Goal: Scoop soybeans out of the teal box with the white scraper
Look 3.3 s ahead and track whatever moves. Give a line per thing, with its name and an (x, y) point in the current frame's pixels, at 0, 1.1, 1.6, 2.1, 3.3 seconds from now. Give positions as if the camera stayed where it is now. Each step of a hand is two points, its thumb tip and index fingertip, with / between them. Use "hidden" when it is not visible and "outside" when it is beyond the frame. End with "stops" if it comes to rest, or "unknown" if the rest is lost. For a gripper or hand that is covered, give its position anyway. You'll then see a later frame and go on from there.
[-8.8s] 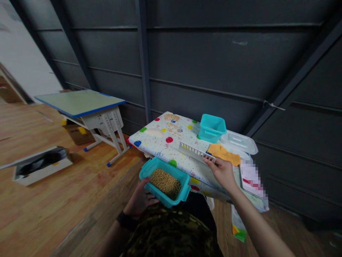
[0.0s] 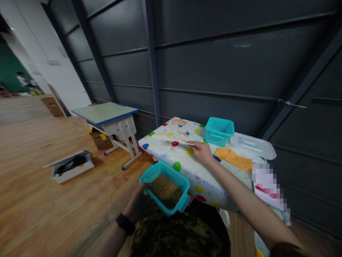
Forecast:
teal box with soybeans: (165, 188) (165, 182) (166, 182) (167, 183) (169, 185)
white slotted scraper: (181, 142) (181, 139) (181, 144) (192, 144) (192, 139)
left hand: (150, 184)/(152, 190) (150, 176)/(154, 179) (151, 177)/(154, 180) (151, 177)/(155, 181) (154, 178)/(159, 180)
right hand: (191, 147)/(184, 145) (191, 144)/(189, 147) (190, 146)/(189, 149) (201, 151)/(206, 159) (203, 147)/(200, 147)

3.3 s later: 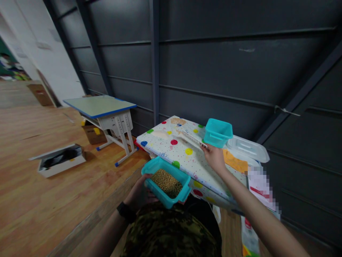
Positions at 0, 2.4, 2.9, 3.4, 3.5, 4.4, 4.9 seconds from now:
white slotted scraper: (192, 139) (188, 158) (187, 158) (187, 158) (186, 163) (185, 143) (182, 149)
right hand: (202, 147)/(199, 147) (201, 163)/(196, 161) (201, 163)/(195, 160) (200, 163)/(194, 162) (200, 166)/(194, 165) (194, 148)/(191, 150) (192, 154)/(188, 156)

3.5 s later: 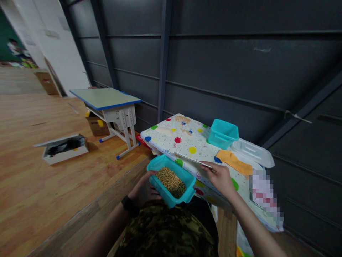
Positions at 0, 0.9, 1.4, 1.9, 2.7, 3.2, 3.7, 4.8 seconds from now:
teal box with soybeans: (172, 182) (170, 180) (170, 181) (167, 178) (164, 176) (165, 176) hidden (167, 176)
white slotted scraper: (190, 162) (189, 142) (186, 148) (189, 144) (184, 134) (187, 135) (188, 139) (187, 159)
left hand: (156, 172)/(160, 177) (155, 172)/(159, 176) (155, 172)/(160, 177) (152, 170)/(156, 173) stops
right hand: (204, 166)/(197, 165) (199, 148)/(195, 149) (196, 154)/(192, 155) (198, 149)/(198, 155) (192, 137)/(194, 143) (194, 140)/(196, 145) (196, 143)/(200, 150) (196, 162)/(200, 173)

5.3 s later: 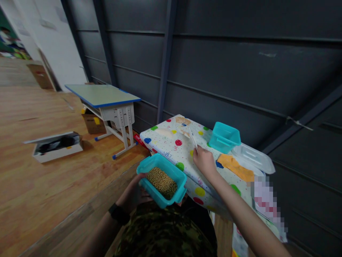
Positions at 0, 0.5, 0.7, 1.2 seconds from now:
white slotted scraper: (191, 141) (179, 134) (174, 131) (187, 134)
right hand: (196, 150)/(195, 151) (181, 145)/(179, 145) (176, 141)/(175, 142) (188, 139)/(188, 141)

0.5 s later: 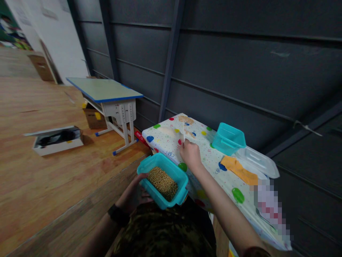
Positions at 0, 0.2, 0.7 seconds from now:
white slotted scraper: (183, 133) (177, 130) (191, 134)
right hand: (184, 145)/(182, 145) (179, 141)/(178, 142) (192, 139)/(192, 141)

